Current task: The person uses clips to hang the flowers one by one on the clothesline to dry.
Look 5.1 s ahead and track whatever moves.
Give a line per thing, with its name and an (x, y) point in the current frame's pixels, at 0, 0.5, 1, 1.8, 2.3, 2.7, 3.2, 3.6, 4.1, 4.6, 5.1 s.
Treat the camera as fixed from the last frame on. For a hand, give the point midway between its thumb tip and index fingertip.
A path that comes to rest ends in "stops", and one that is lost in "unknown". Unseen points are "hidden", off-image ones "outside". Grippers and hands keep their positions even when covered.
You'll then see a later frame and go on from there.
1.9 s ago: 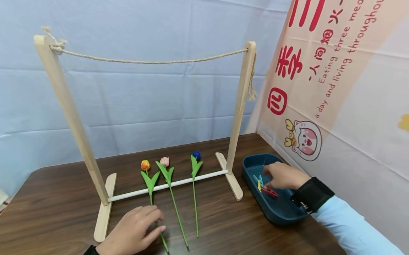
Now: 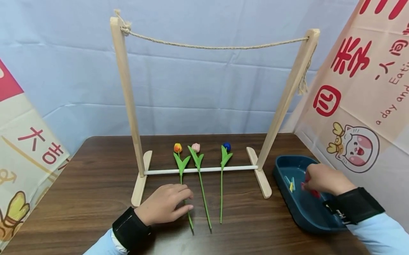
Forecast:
red clothespin: (313, 192) (293, 172) (261, 174) (233, 179) (225, 183) (225, 184) (224, 185) (224, 187) (224, 188) (223, 190) (222, 191)
left hand: (198, 204) (197, 203) (197, 203) (195, 202) (195, 201) (191, 195) (188, 194) (191, 195) (189, 195) (189, 194) (192, 185)
right hand: (307, 187) (291, 176) (261, 179) (234, 183) (227, 187) (226, 187) (226, 188) (225, 190) (225, 191) (225, 193) (223, 194)

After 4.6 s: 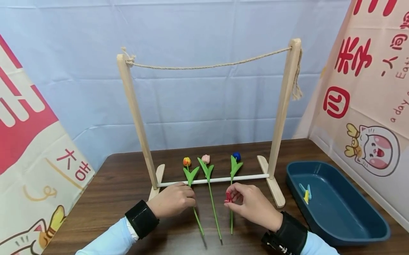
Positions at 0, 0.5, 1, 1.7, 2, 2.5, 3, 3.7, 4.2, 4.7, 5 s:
orange artificial tulip: (190, 189) (189, 185) (189, 180) (179, 154) (181, 143) (180, 132) (176, 125) (175, 123) stops
red clothespin: (229, 198) (228, 199) (228, 199) (229, 197) (229, 196) (229, 196) (230, 190) (222, 168) (205, 122) (186, 68) (174, 53)
left hand: (198, 203) (199, 194) (197, 181) (191, 150) (190, 136) (188, 120) (181, 106) (179, 103) stops
right hand: (231, 201) (229, 202) (229, 203) (230, 200) (230, 199) (231, 199) (231, 193) (225, 170) (210, 124) (192, 65) (181, 47)

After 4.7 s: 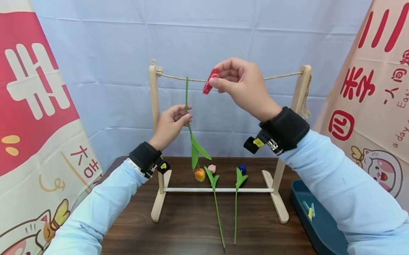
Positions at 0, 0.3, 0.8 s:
red clothespin: (210, 81) (201, 68) (200, 64)
right hand: (216, 79) (208, 64) (206, 58)

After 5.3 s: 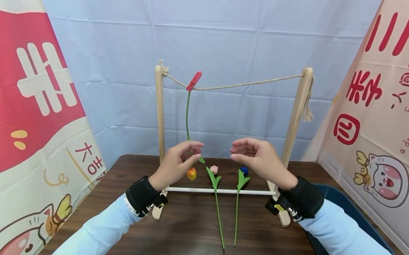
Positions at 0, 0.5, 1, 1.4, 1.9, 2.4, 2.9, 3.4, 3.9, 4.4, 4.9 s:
left hand: (207, 152) (212, 168) (218, 182) (222, 193) (222, 205) (222, 215) (222, 217) (221, 216) stops
right hand: (237, 152) (238, 172) (239, 183) (241, 191) (239, 200) (236, 208) (236, 210) (235, 211) unknown

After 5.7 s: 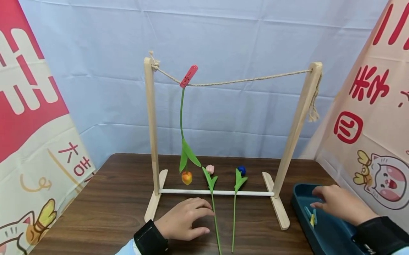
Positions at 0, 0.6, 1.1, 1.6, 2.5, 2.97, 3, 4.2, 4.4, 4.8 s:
light blue clothespin: (311, 214) (311, 214) (309, 213) hidden hidden (312, 183) (311, 183) (256, 186) (248, 189) (235, 198)
right hand: (315, 201) (313, 209) (312, 211) (311, 208) (311, 203) (311, 183) (311, 182) (254, 186) (247, 190) (234, 198)

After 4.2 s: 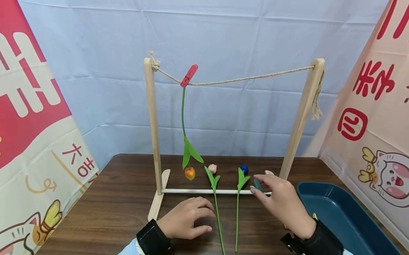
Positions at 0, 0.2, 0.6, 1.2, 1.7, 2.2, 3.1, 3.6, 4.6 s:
light blue clothespin: (258, 186) (251, 189) (237, 198) (228, 207) (225, 206) (223, 206) (220, 209) (220, 208) (221, 213)
left hand: (218, 223) (218, 222) (217, 223) (218, 222) (220, 219) (222, 212) (223, 214) (223, 214) (224, 217)
right hand: (257, 185) (249, 189) (237, 197) (228, 207) (227, 206) (225, 206) (222, 209) (223, 208) (224, 213)

